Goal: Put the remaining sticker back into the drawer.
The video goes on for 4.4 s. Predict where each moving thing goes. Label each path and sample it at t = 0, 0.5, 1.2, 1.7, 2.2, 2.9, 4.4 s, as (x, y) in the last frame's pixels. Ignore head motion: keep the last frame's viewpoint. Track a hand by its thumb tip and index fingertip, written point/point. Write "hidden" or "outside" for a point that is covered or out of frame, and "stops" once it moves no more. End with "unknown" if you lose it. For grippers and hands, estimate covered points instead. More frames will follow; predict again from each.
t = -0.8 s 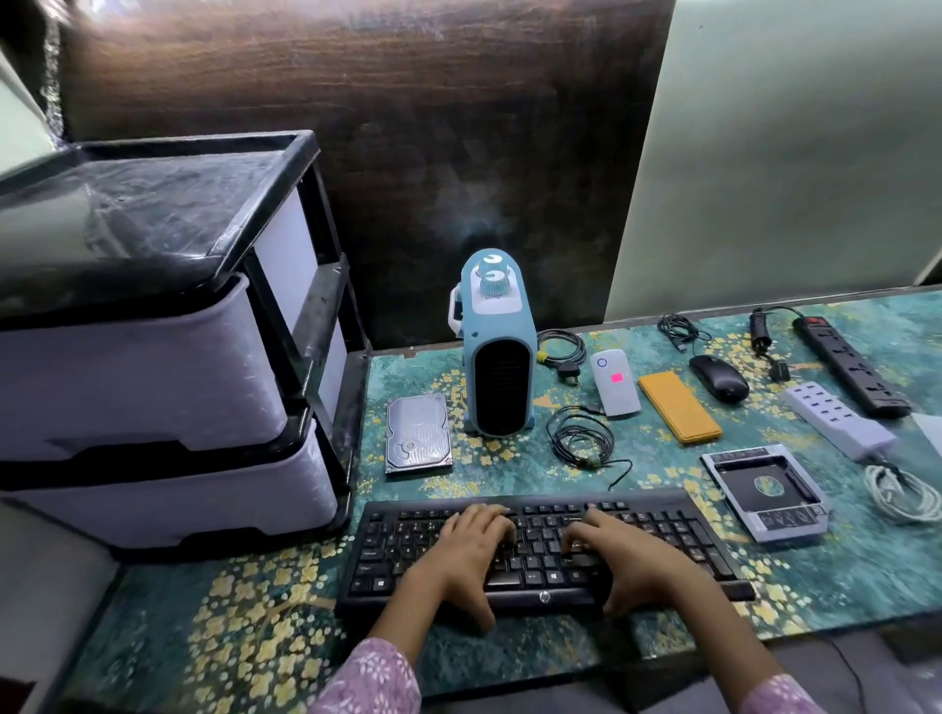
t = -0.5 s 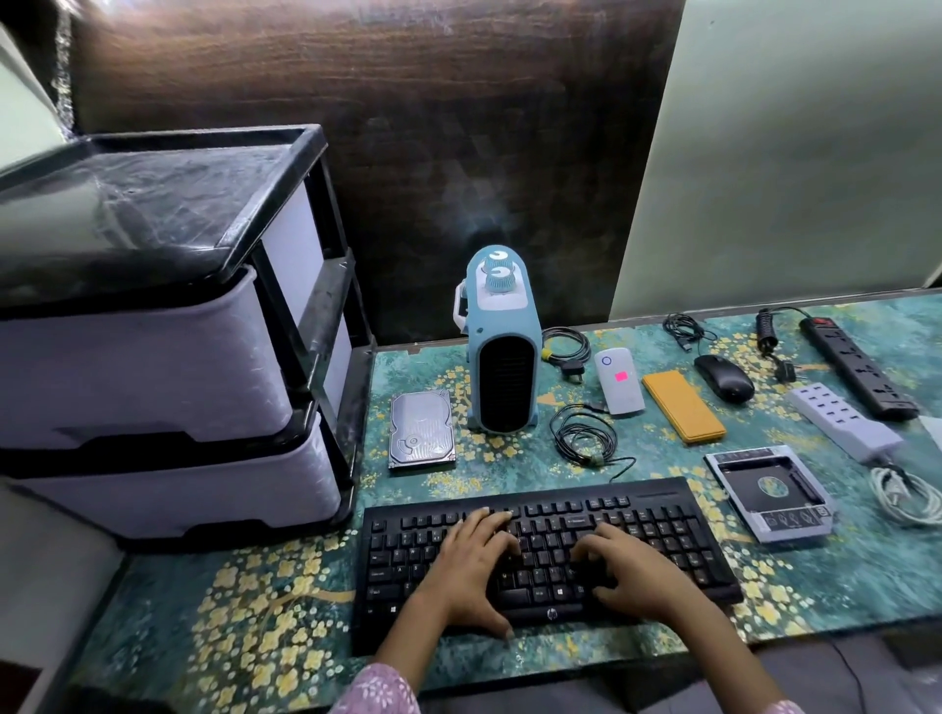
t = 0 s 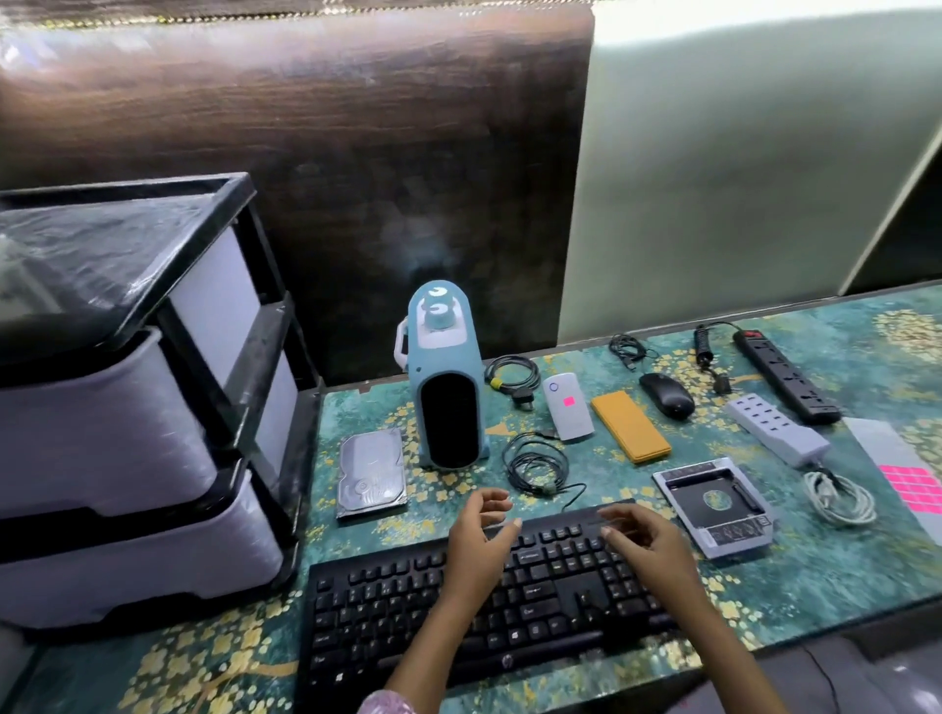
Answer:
sheet of pink stickers: (905, 477) (905, 477) (904, 480) (868, 404) (614, 432) (266, 537) outside
lavender plastic drawer: (147, 567) (147, 567) (147, 567) (147, 567) (147, 567) (108, 572) outside
left hand: (519, 516)/(513, 501) (702, 433)/(699, 412) (789, 438)/(793, 412) (735, 418)/(737, 398) (535, 466)/(534, 447) (158, 586)/(175, 575) outside
right hand: (603, 531)/(599, 521) (871, 443)/(870, 433) (906, 500)/(929, 472) (859, 414)/(856, 402) (600, 451)/(610, 430) (240, 590)/(287, 492) (35, 626)/(22, 602)

